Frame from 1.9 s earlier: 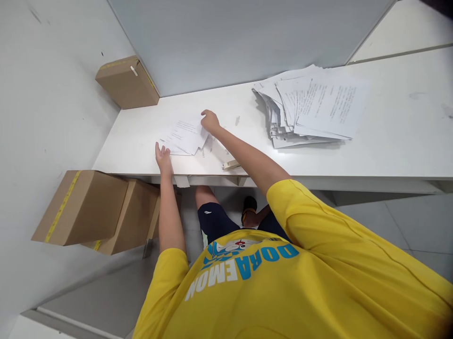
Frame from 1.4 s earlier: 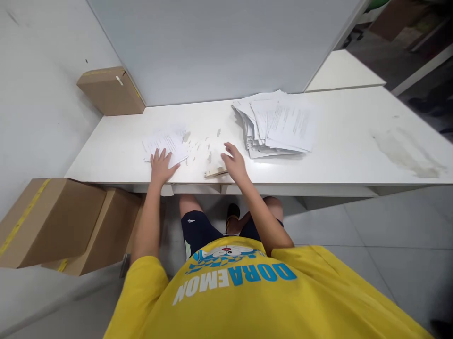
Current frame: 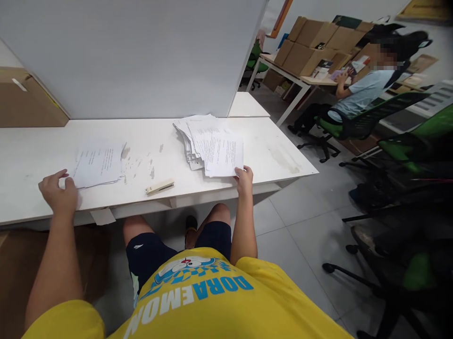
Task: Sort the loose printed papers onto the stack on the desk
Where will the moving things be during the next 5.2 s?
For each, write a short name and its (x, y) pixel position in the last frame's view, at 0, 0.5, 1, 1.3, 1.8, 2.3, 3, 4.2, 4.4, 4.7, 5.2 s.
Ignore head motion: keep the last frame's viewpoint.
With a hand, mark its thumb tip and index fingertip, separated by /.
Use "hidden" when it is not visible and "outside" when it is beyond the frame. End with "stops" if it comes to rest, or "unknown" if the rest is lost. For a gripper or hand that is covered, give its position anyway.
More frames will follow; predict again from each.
set of printed sheets: (224, 155) (210, 198) (206, 222) (203, 223) (208, 221) (209, 189) (203, 188) (207, 191) (206, 192) (204, 191) (202, 195)
left hand: (76, 180)/(77, 170) (202, 205)/(202, 199) (201, 213)/(201, 209) (198, 228)/(197, 224) (195, 222)/(196, 210) (170, 192)/(168, 179) (166, 189)/(168, 182) (165, 189)/(167, 182) (166, 189)/(169, 183) stops
right hand: (236, 170)/(240, 168) (231, 210)/(231, 202) (221, 211)/(218, 206) (220, 217)/(215, 212) (218, 228)/(214, 219) (213, 197)/(215, 188) (204, 195)/(209, 186) (204, 203)/(209, 197) (204, 202)/(207, 198) (202, 200)/(205, 194) (202, 197)/(204, 190)

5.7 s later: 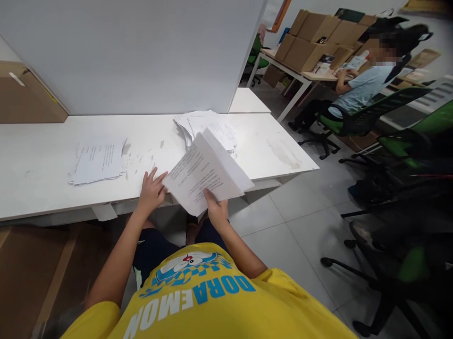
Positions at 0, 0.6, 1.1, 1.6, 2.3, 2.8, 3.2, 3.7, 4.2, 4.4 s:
set of printed sheets: (205, 173) (143, 179) (105, 157) (92, 156) (99, 162) stops
set of printed sheets: (216, 127) (216, 127) (216, 127) (216, 127) (216, 127) (208, 133) (214, 142) (216, 152) (216, 181) (219, 179)
left hand: (167, 186)/(171, 177) (134, 176)/(127, 166) (97, 163)/(88, 163) (76, 156)/(73, 158) (83, 155)/(71, 152) (191, 147)/(192, 148) (193, 149)/(191, 146) (197, 156)/(192, 157) (200, 183)/(196, 186) (200, 179)/(198, 184)
right hand: (205, 190)/(206, 180) (188, 195)/(181, 190) (213, 196)/(209, 195) (209, 196)/(206, 196) (212, 194)/(208, 193) (224, 140)/(228, 141) (229, 156)/(230, 152) (229, 163)/(229, 161) (227, 188)/(225, 183) (228, 189)/(227, 184)

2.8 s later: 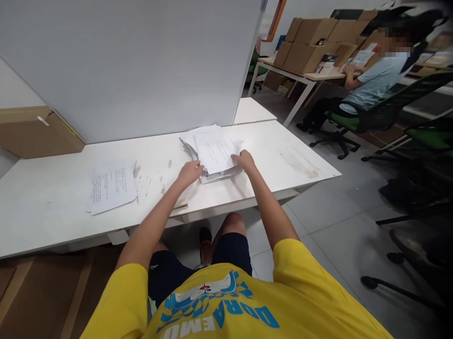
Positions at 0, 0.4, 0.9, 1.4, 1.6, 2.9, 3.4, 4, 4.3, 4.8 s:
set of printed sheets: (216, 151) (222, 159) (225, 170) (229, 203) (232, 201) (216, 176) (219, 181) (222, 187) (217, 180) (209, 188)
left hand: (200, 166)/(200, 166) (201, 167)/(199, 164) (206, 174)/(201, 176) (211, 203)/(207, 207) (212, 199)/(209, 205) (200, 177)/(177, 159) (196, 185)/(196, 173) (208, 185)/(189, 158) (207, 178)/(198, 164) (200, 188)/(198, 184)
right hand: (232, 155)/(236, 154) (239, 170)/(239, 166) (240, 179)/(240, 176) (241, 207)/(238, 200) (242, 208)/(240, 201) (226, 179)/(225, 174) (224, 182)/(222, 178) (224, 184)/(223, 176) (220, 187)/(218, 176) (227, 193)/(226, 188)

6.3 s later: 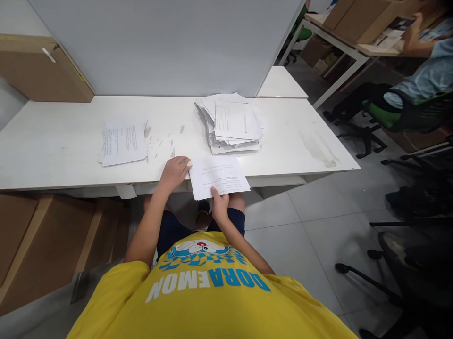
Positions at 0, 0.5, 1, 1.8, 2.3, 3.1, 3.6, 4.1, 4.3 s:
set of printed sheets: (219, 177) (221, 177) (225, 178) (142, 147) (125, 140) (128, 132) stops
set of printed sheets: (235, 120) (235, 120) (235, 120) (235, 120) (235, 120) (233, 116) (231, 116) (220, 135) (225, 148)
left hand: (190, 166)/(192, 162) (190, 168)/(195, 161) (192, 164)/(195, 157) (122, 145)/(120, 138) (105, 148)/(103, 139) (115, 143)/(118, 134) (121, 142)/(125, 134) unknown
right hand: (212, 187)/(212, 182) (213, 188)/(214, 182) (223, 189)/(225, 183) (214, 190)/(214, 178) (220, 185)/(218, 180) (228, 136)/(235, 124) (248, 131)/(242, 127) (233, 166)/(224, 158) (229, 178)/(224, 169)

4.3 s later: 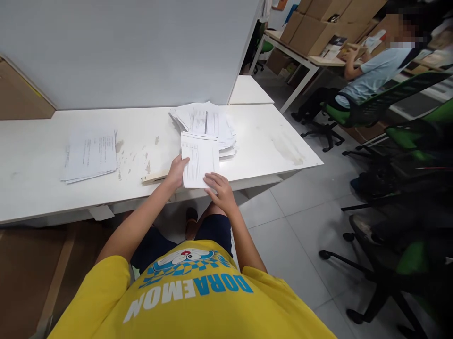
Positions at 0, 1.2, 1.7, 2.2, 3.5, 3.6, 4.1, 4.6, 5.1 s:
set of printed sheets: (200, 160) (206, 161) (204, 175) (186, 210) (187, 212) (189, 210) (194, 197) (198, 191) (210, 184)
right hand: (207, 189)/(202, 180) (218, 169)/(219, 166) (219, 173)/(217, 171) (203, 202)/(194, 197) (205, 205)/(200, 198) (204, 209)/(199, 202) (200, 213)/(196, 201) (200, 207)/(198, 197) (201, 202)/(205, 212)

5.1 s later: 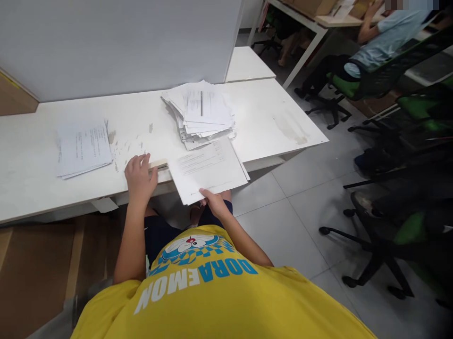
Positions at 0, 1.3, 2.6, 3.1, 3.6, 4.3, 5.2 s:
set of printed sheets: (207, 170) (200, 172) (207, 188) (64, 145) (84, 148) stops
set of printed sheets: (204, 105) (204, 105) (204, 105) (204, 105) (204, 105) (210, 113) (203, 116)
left hand: (157, 168)/(156, 158) (158, 172)/(164, 161) (162, 180)/(166, 168) (60, 159)/(42, 156) (72, 165)/(56, 164) (63, 173)/(60, 168) (59, 175)/(59, 169)
right hand: (200, 189)/(205, 199) (191, 188)/(196, 195) (202, 214)/(206, 217) (207, 191)/(200, 182) (215, 165)/(210, 162) (231, 126)/(234, 123) (225, 130)/(227, 134)

